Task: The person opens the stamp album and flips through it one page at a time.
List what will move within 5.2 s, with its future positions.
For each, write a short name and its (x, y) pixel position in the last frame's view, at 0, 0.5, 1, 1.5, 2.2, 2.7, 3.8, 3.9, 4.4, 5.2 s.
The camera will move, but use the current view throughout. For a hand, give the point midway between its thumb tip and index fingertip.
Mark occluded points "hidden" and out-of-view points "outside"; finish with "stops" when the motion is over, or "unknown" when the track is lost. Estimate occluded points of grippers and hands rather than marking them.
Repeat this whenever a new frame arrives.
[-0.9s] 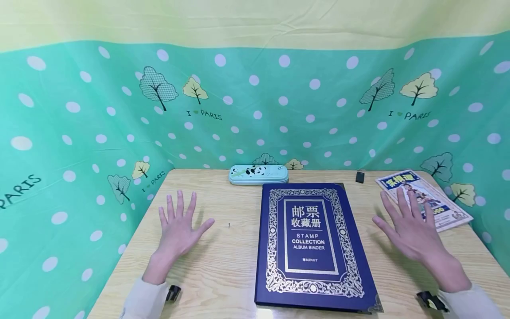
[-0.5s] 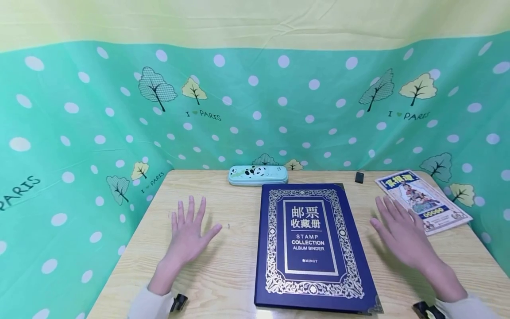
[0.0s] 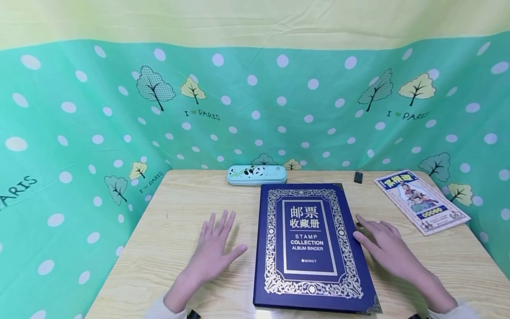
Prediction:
dark blue stamp album binder: (310, 241) (309, 240) (308, 237) (304, 236) (300, 235) (299, 234) (293, 248) (291, 247) (272, 243) (265, 245)
left hand: (236, 230) (259, 247) (275, 257) (295, 270) (317, 269) (332, 269) (257, 230) (249, 230) (199, 204) (160, 218)
right hand: (356, 224) (353, 226) (357, 219) (353, 216) (341, 210) (341, 213) (330, 212) (328, 216) (319, 239) (329, 243)

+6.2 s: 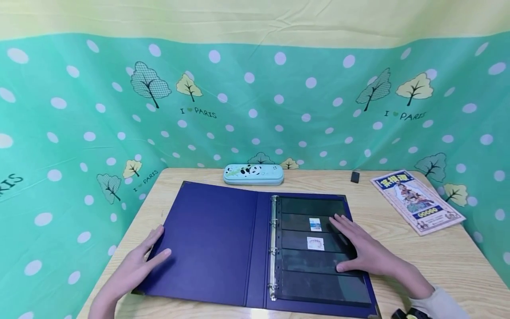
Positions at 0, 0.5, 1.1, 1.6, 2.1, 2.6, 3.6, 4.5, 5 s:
left hand: (162, 240) (202, 249) (224, 249) stops

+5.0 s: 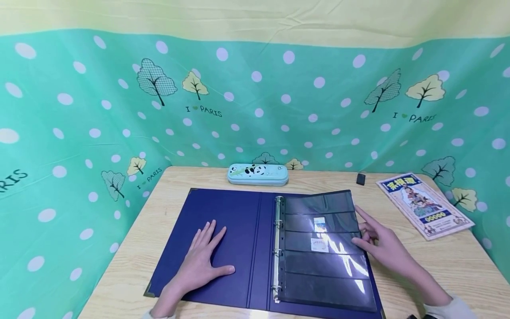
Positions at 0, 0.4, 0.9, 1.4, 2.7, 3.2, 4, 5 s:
left hand: (228, 249) (228, 249) (238, 245) (271, 233) (253, 212) (232, 201) (221, 208) (203, 208)
right hand: (353, 223) (356, 227) (342, 233) (324, 246) (319, 240) (329, 223) (332, 225) (333, 231)

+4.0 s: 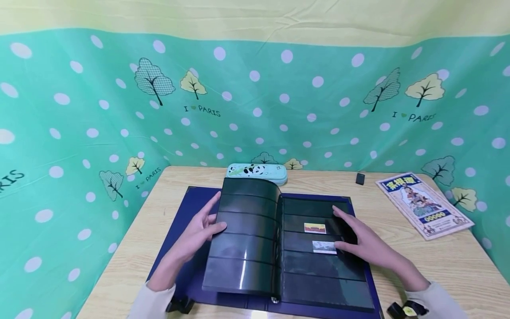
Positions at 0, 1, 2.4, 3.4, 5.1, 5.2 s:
left hand: (219, 208) (201, 208) (208, 222) (214, 227) unknown

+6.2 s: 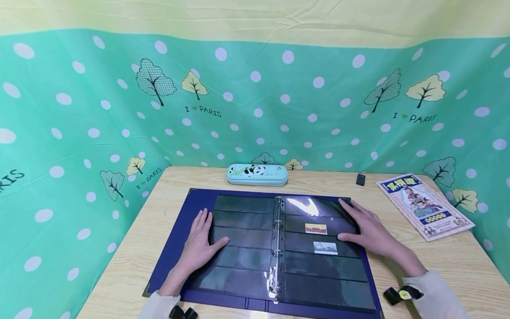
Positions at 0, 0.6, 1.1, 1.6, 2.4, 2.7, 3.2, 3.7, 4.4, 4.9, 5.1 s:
right hand: (336, 219) (336, 217) (344, 216) (350, 224) (357, 227) (356, 227) (346, 235) (332, 241) (317, 241) (323, 243) (335, 236)

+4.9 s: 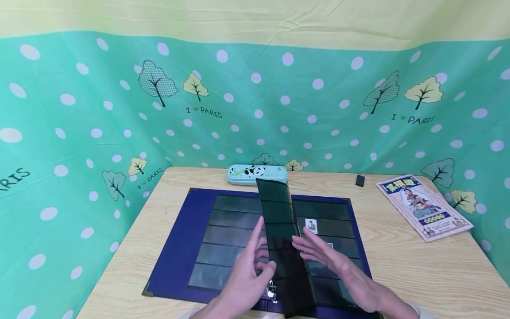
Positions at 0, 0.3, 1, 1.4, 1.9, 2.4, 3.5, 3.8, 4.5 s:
left hand: (267, 239) (255, 234) (222, 218) (224, 215) (224, 215) (215, 211) (201, 228) (204, 232) (214, 243)
right hand: (322, 242) (333, 235) (337, 224) (339, 225) (337, 234) (338, 235) (338, 235) (338, 235) (340, 226)

